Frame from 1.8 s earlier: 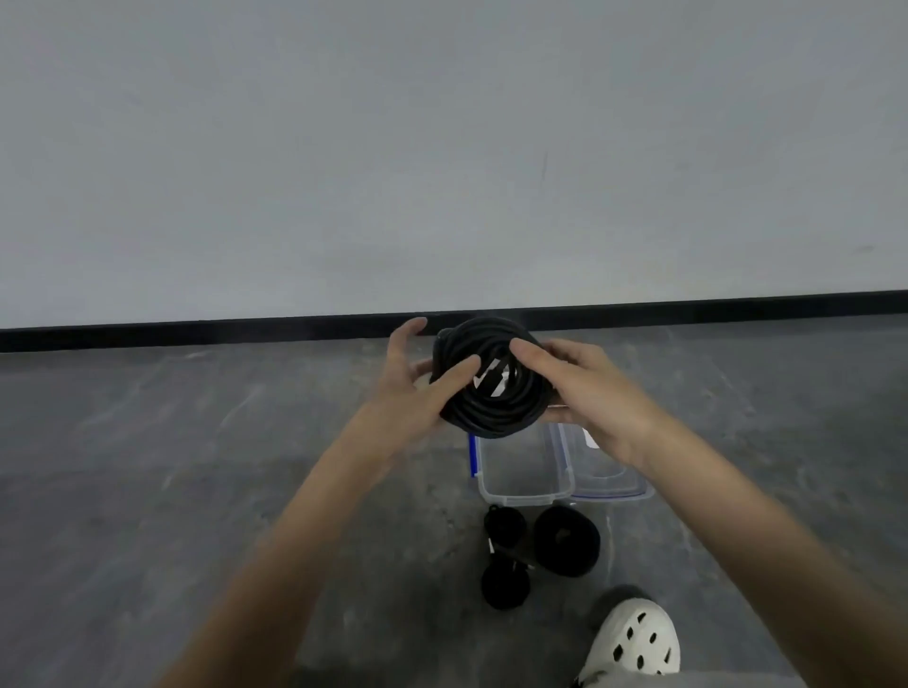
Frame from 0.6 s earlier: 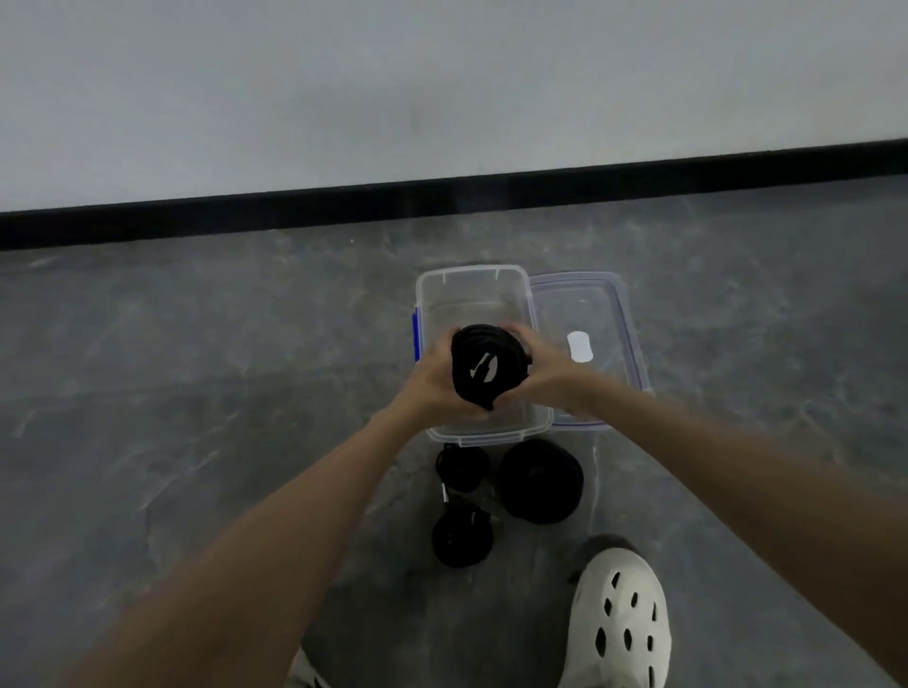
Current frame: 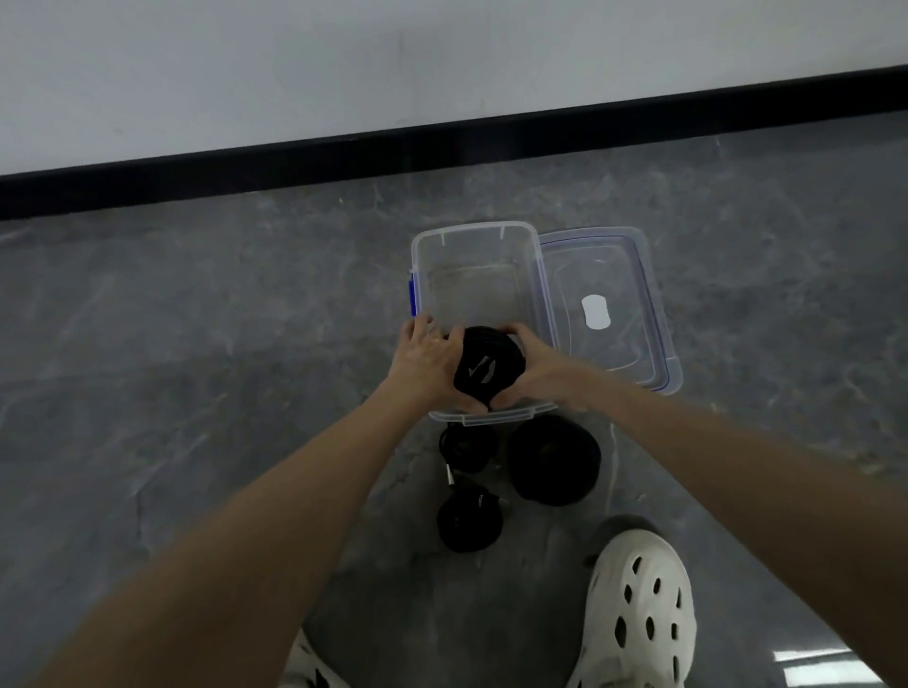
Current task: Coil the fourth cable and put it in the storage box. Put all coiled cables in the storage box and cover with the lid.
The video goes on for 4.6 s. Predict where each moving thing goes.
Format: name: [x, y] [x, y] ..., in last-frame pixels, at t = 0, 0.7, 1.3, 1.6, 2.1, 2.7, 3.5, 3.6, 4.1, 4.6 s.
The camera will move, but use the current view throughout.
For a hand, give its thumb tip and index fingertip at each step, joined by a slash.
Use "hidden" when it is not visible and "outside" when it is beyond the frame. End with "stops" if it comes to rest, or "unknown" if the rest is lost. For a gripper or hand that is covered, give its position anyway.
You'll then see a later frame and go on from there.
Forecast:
large ring-shaped black cable coil: [553, 460] [553, 460] [553, 460] [553, 460] [553, 460] [552, 460] [596, 457] [593, 432] [497, 283] [475, 289]
left hand: [486, 408]/[459, 329] [465, 402]/[455, 338] [487, 383]/[488, 343] [538, 402]/[538, 356] [559, 462]/[558, 447] [545, 457]/[514, 434] [567, 457]/[548, 426] [562, 429]/[543, 398] [508, 309]/[481, 244] [469, 318]/[446, 250]
right hand: [496, 409]/[494, 337] [492, 404]/[502, 329] [496, 396]/[503, 361] [550, 412]/[550, 368] [601, 450]/[598, 408] [574, 463]/[578, 433] [637, 458]/[620, 424] [637, 432]/[620, 397] [527, 288]/[517, 250] [491, 288]/[490, 274]

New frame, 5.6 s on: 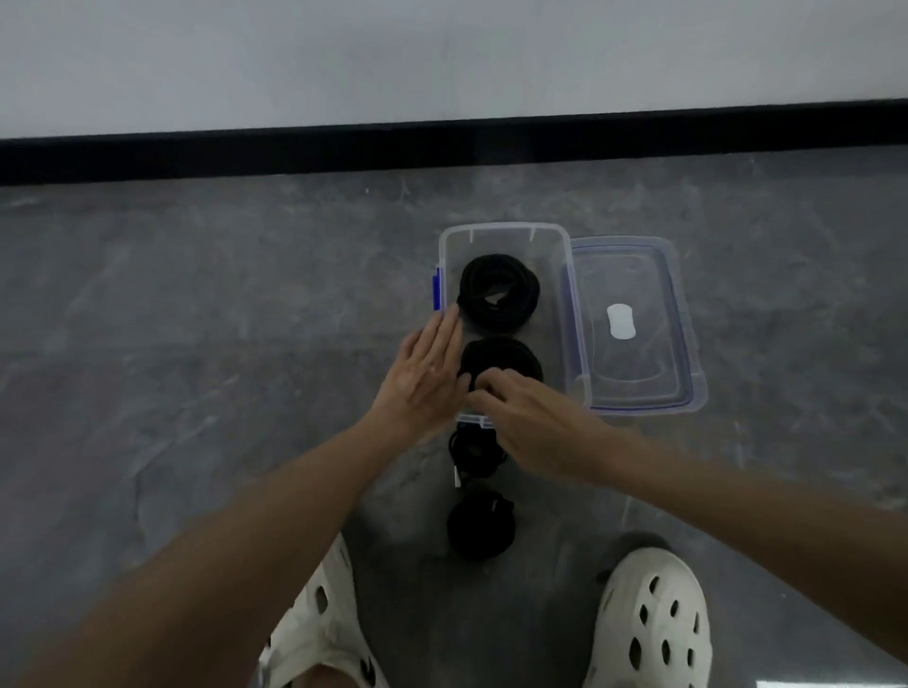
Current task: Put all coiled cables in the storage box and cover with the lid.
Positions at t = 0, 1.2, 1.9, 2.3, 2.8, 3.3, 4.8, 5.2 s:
small black cable coil with white tie: [477, 450] [494, 461] [470, 310] [466, 320] stops
black cable coil with plug: [481, 525] [481, 525] [481, 525] [481, 525] [481, 525] [474, 528] [510, 329] [514, 328]
right hand: [498, 425]/[472, 405] [499, 465]/[504, 464] [464, 330]/[474, 291] [454, 349]/[469, 292] [499, 500]/[480, 469] [496, 567]/[436, 508] [524, 353]/[508, 295] [528, 350]/[515, 291]

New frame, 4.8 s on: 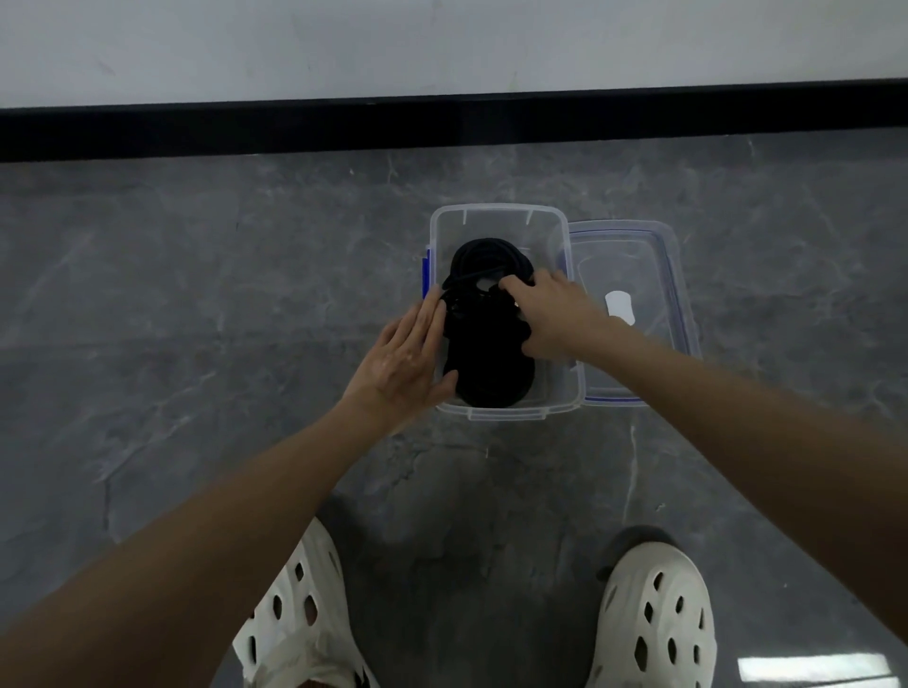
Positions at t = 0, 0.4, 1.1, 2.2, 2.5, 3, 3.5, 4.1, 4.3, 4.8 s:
black cable coil with plug: [508, 318] [512, 317] [532, 317] [532, 317] [532, 317] hidden hidden hidden hidden hidden
clear plastic lid with blue trim: [620, 311] [620, 311] [620, 311] [660, 191] [526, 227] [506, 288] [496, 312] stops
left hand: [458, 367]/[436, 304] [459, 366]/[435, 304] [451, 364]/[430, 308] [485, 310]/[481, 315] [474, 273]/[476, 298] [456, 312]/[433, 312] [445, 337]/[431, 346] [454, 344]/[416, 342] [457, 343]/[419, 337] [447, 338]/[421, 329]
right hand: [522, 344]/[504, 283] [526, 340]/[512, 279] [601, 302]/[600, 304] [777, 176]/[748, 208] [638, 249]/[608, 267] [564, 322]/[562, 333] [554, 350]/[552, 352] [544, 358]/[572, 340] [549, 360]/[577, 325] [550, 331]/[560, 329]

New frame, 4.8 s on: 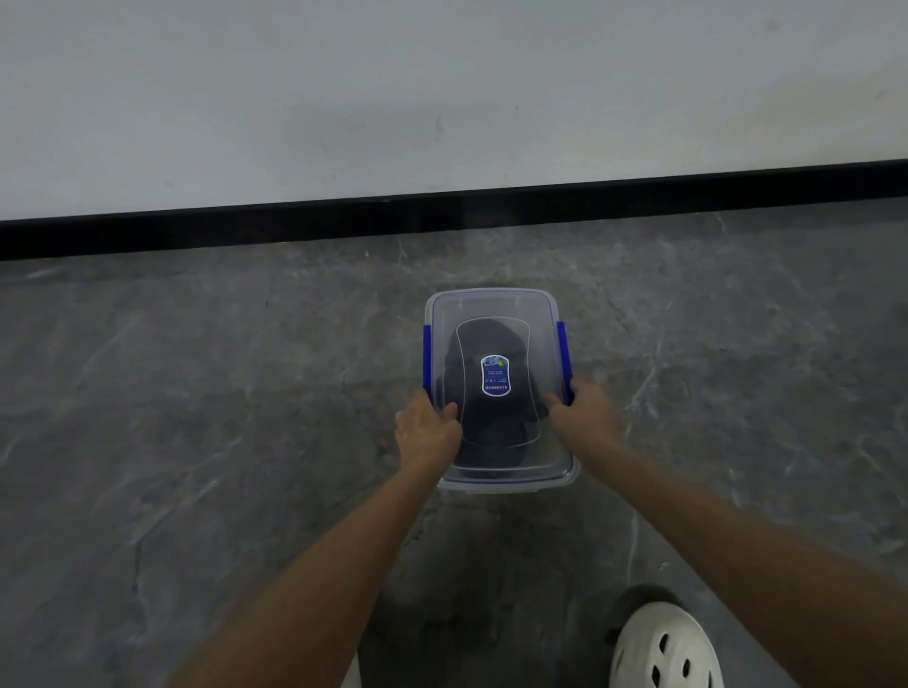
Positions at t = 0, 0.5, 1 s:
right hand: [546, 396]/[555, 393] [545, 399]/[559, 382] [547, 387]/[562, 375]

